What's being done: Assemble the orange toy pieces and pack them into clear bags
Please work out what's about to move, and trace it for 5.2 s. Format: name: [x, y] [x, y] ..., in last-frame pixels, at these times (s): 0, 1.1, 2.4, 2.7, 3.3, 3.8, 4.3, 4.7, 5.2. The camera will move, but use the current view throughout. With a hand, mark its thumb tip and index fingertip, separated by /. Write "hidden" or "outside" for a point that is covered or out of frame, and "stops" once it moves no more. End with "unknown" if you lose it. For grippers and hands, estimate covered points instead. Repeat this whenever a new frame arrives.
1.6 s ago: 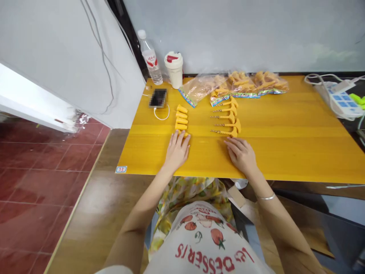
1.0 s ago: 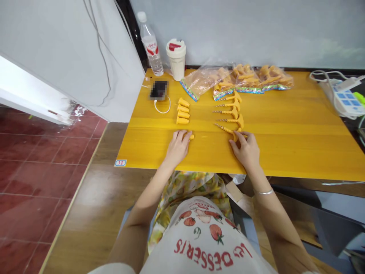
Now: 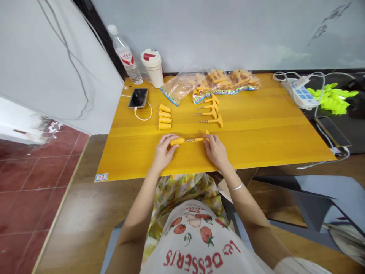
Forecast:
orange plastic sleeve: [178, 141] [177, 145] stops
orange T-handle corkscrew: [201, 139] [196, 143] [196, 146] [197, 146] [197, 147] [196, 147] [196, 148] [193, 142] [193, 147]
right hand: [207, 141]/[204, 137] [200, 145]/[198, 140] [200, 151]/[196, 138] [199, 146]/[197, 148] [198, 147]/[196, 154] [195, 158]/[196, 141] [196, 141]/[198, 160] [200, 143]/[197, 138] [196, 156]/[194, 143]

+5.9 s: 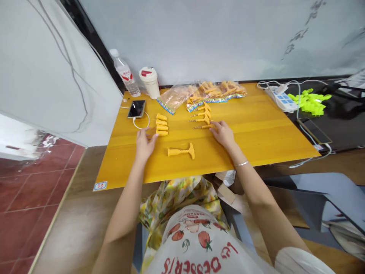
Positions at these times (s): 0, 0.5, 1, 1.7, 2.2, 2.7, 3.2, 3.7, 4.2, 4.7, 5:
orange plastic sleeve: [162, 133] [162, 136] [169, 121] [175, 119] [175, 120] [177, 121] [174, 120] [178, 123] [175, 121] [174, 121] [176, 124]
orange T-handle corkscrew: [209, 126] [208, 129] [198, 115] [196, 114] [196, 115] [191, 119] [190, 121] [193, 124] [190, 117] [189, 119] [191, 122]
left hand: [157, 136]/[151, 129] [161, 139]/[155, 135] [169, 128]/[164, 122] [175, 124]/[171, 119] [175, 123]/[171, 119] [176, 125]/[173, 120] [174, 125]/[171, 119] [178, 126]/[175, 121] [175, 125]/[171, 120] [175, 125]/[170, 121] [176, 127]/[171, 123]
right hand: [211, 130]/[210, 123] [211, 130]/[209, 126] [203, 119]/[201, 115] [201, 116]/[198, 113] [200, 117]/[197, 114] [194, 122]/[191, 117] [189, 126]/[188, 120] [196, 114]/[191, 116] [192, 121]/[190, 126] [193, 121]/[190, 115] [192, 124]/[189, 121]

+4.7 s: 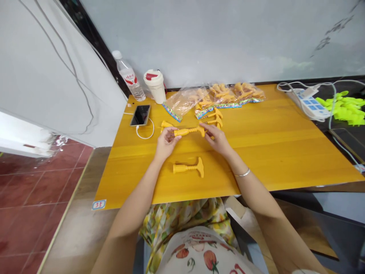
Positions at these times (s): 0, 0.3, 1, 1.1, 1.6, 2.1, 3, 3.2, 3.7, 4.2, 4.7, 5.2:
orange plastic sleeve: [181, 132] [183, 136] [183, 155] [183, 155] [184, 157] [178, 161] stops
orange plastic sleeve: [165, 131] [165, 131] [165, 131] [165, 131] [165, 131] [170, 139] [173, 135] [176, 137] [176, 140] [179, 142] [177, 141] [176, 140]
orange T-handle corkscrew: [198, 130] [201, 134] [199, 154] [199, 155] [199, 157] [193, 159] stops
orange T-handle corkscrew: [216, 129] [216, 129] [216, 129] [216, 129] [216, 129] [214, 130] [199, 132] [198, 133] [194, 139] stops
left hand: [182, 137]/[177, 131] [183, 140]/[178, 134] [178, 156]/[179, 151] [179, 157]/[180, 152] [181, 155]/[179, 152] [168, 142]/[167, 134] [173, 139]/[171, 133] [176, 140]/[175, 135] [176, 143]/[174, 137] [179, 145]/[177, 140] [178, 146]/[176, 140] [176, 143]/[173, 137]
right hand: [203, 132]/[199, 125] [201, 136]/[198, 131] [197, 155]/[197, 151] [197, 157]/[197, 152] [197, 153]/[196, 150] [214, 132]/[217, 126] [202, 133]/[202, 129] [200, 135]/[199, 131] [193, 149]/[191, 131] unknown

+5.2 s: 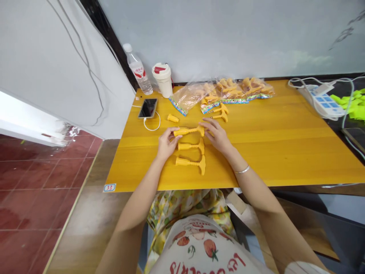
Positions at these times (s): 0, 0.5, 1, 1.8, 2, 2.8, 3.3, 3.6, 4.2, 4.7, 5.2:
orange plastic sleeve: [181, 132] [182, 133] [192, 120] [181, 139] stops
orange plastic sleeve: [185, 127] [185, 132] [185, 136] [171, 126] [169, 126] [188, 136] [182, 131] [177, 127] [178, 130] stops
orange T-handle corkscrew: [198, 130] [199, 131] [207, 123] [193, 136] stops
orange T-handle corkscrew: [221, 116] [221, 116] [221, 116] [221, 116] [221, 116] [220, 117] [218, 117] [205, 122] [197, 127] stops
left hand: [181, 136]/[178, 130] [182, 136]/[180, 131] [184, 136]/[178, 124] [170, 128]/[168, 124] [169, 127]/[168, 124] [185, 139]/[187, 134] [182, 137]/[180, 130] [179, 132]/[175, 125] [179, 134]/[178, 128] stops
right hand: [205, 130]/[200, 124] [200, 130]/[201, 121] [209, 124]/[210, 113] [197, 134]/[195, 127] [191, 143]/[190, 139] [222, 119]/[222, 112] [219, 119]/[219, 117] [207, 123]/[207, 120] [196, 135]/[194, 123] [200, 125]/[196, 136] [200, 130]/[198, 133]

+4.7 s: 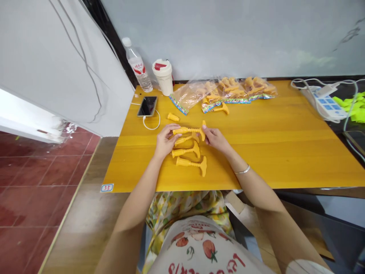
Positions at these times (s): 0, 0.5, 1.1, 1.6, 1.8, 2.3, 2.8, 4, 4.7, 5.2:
orange plastic sleeve: [180, 131] [180, 131] [172, 126] [180, 130] stops
orange plastic sleeve: [173, 117] [173, 117] [173, 117] [173, 117] [173, 117] [173, 117] [174, 118] [183, 123] [182, 124] [178, 121]
orange T-handle corkscrew: [193, 137] [193, 137] [190, 138] [194, 144] [195, 144] [197, 144] stops
orange T-handle corkscrew: [200, 131] [200, 129] [187, 119] [195, 130] [195, 130] [196, 128] [195, 131] stops
orange T-handle corkscrew: [222, 108] [222, 108] [222, 108] [222, 108] [222, 108] [222, 108] [221, 109] [194, 122] [199, 126] [195, 121]
left hand: [181, 135]/[179, 130] [182, 135]/[179, 129] [174, 128]/[170, 124] [180, 134]/[180, 127] [179, 129]/[177, 120] [176, 127]/[179, 118] [176, 118]/[173, 109] [182, 126]/[184, 120] [185, 127]/[185, 121] [181, 125]/[180, 118]
right hand: [202, 125]/[197, 136] [201, 131]/[199, 133] [191, 141]/[187, 136] [193, 143]/[192, 142] [191, 139]/[189, 131] [182, 145]/[184, 129] [221, 113]/[220, 103] [195, 124]/[193, 122] [196, 127]/[194, 120] [201, 122]/[195, 113]

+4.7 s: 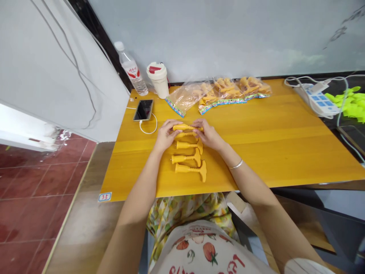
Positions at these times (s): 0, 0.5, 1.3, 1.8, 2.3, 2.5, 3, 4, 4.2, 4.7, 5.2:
orange T-handle corkscrew: [197, 129] [193, 123] stops
empty clear zip bag: [184, 98] [184, 98] [184, 98] [184, 98] [184, 98] [184, 98] [184, 98] [206, 117] [199, 122] [162, 128] [138, 163]
left hand: [183, 130]/[182, 124] [179, 128]/[177, 121] [179, 127]/[178, 121] [178, 124]/[179, 119] [170, 126]/[173, 118] [171, 126]/[174, 120] [166, 134]/[169, 124] [181, 129]/[195, 125] [185, 135]/[192, 128] [172, 162]/[164, 139] [149, 186]/[147, 172]
right hand: [194, 129]/[192, 123] [199, 125]/[192, 116] [200, 121]/[200, 112] [193, 131]/[189, 124] [201, 128]/[202, 119] [200, 128]/[201, 119] [203, 136]/[203, 126] [234, 113]/[222, 113] [217, 122]/[213, 124] [167, 146]/[170, 139] [201, 173]/[197, 164]

